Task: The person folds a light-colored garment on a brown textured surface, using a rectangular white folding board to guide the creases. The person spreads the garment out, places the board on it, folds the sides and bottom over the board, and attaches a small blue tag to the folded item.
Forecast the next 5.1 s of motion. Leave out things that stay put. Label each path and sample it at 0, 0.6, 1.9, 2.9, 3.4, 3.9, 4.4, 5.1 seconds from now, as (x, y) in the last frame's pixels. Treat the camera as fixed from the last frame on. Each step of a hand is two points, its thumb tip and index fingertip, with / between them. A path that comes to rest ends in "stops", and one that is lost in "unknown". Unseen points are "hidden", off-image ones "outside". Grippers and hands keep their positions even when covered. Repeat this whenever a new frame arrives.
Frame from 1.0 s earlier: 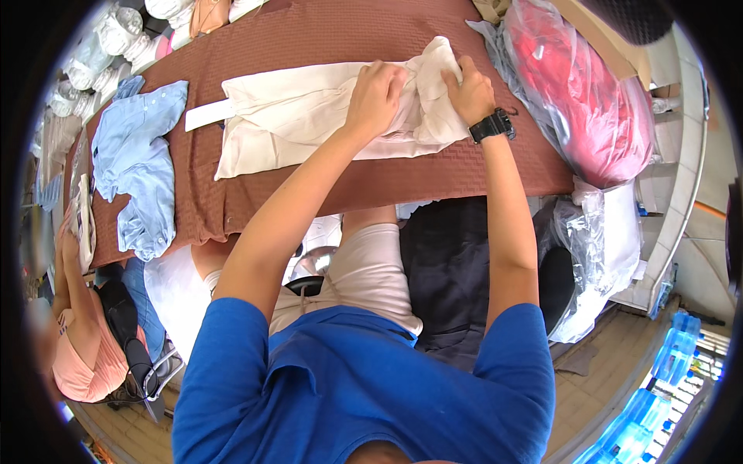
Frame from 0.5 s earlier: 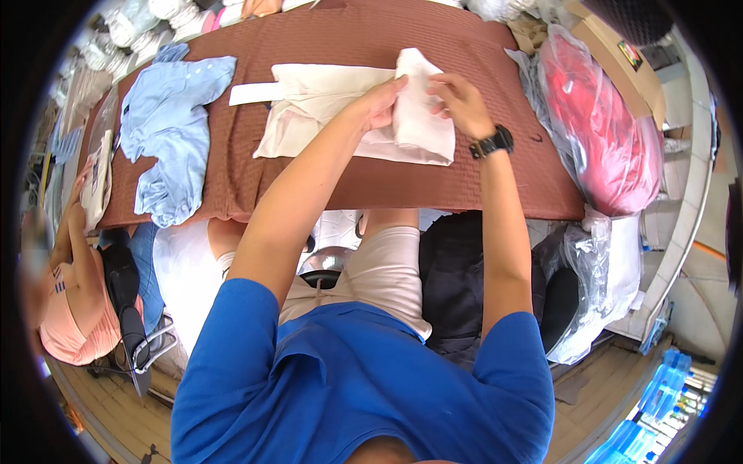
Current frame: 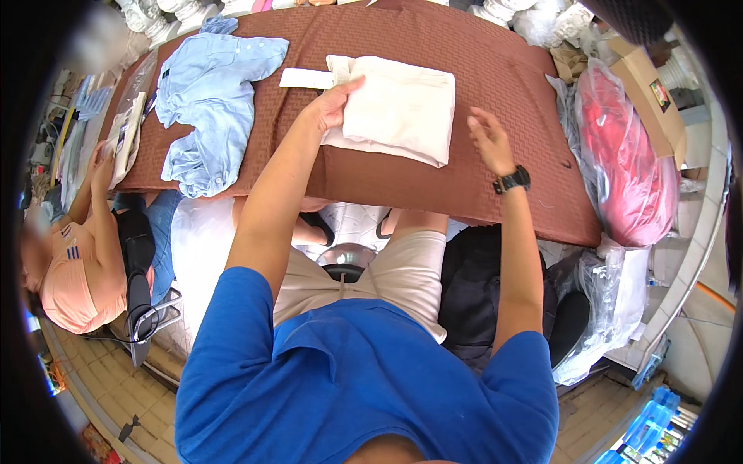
cream-colored garment: (392, 109) (379, 105) (378, 110) (364, 110) (386, 23) (385, 106) (384, 106) (373, 109)
left hand: (365, 79)/(376, 86) (349, 84)/(351, 83) (320, 129)/(317, 118) (313, 131)/(298, 131) (315, 2)/outside (332, 155)/(335, 141) (332, 101)/(320, 89) (344, 48)/(333, 45)
right hand: (471, 120)/(472, 108) (406, 109)/(414, 86) (344, 61)/(346, 49) (329, 53)/(335, 51) outside (445, 156)/(436, 145) (435, 114)/(446, 113) (425, 63)/(430, 65)

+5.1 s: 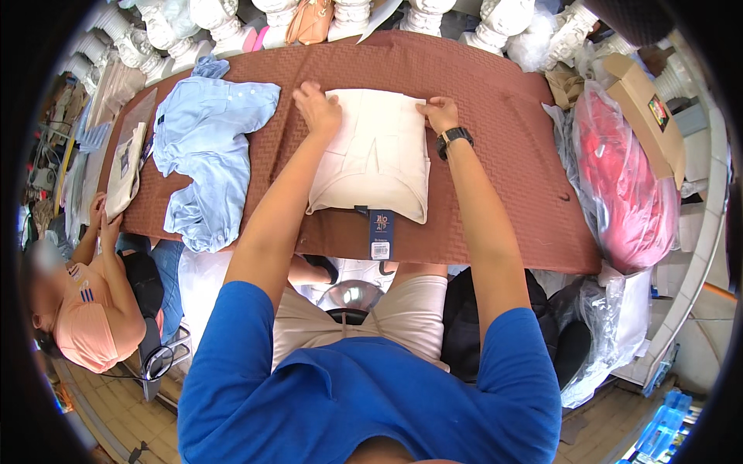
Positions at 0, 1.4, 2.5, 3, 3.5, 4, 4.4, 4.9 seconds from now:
navy hang tag with white back: (381, 233) (381, 233) (396, 211) (373, 148) (391, 142) (345, 105) (366, 108) (369, 125)
left hand: (338, 88)/(327, 86) (312, 178)/(302, 177) (359, 204)/(364, 184) (357, 189)/(348, 171) (379, 149)/(376, 128) (365, 105)/(373, 104) (375, 109)/(356, 96) (317, 140)/(313, 137)
right hand: (422, 100)/(427, 101) (443, 177)/(445, 179) (405, 199)/(411, 187) (395, 146)/(406, 134) (396, 182)/(401, 164) (395, 183)/(399, 165) (394, 184)/(398, 165) (441, 158)/(444, 158)

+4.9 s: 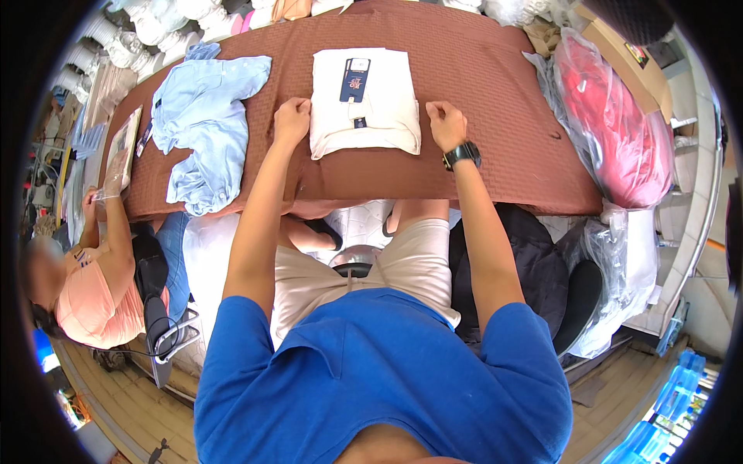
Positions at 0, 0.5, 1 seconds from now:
left hand: (308, 102)/(305, 101) (313, 82)/(308, 83) (326, 65)/(314, 64)
right hand: (426, 104)/(430, 105) (407, 94)/(418, 96) (408, 82)/(419, 78)

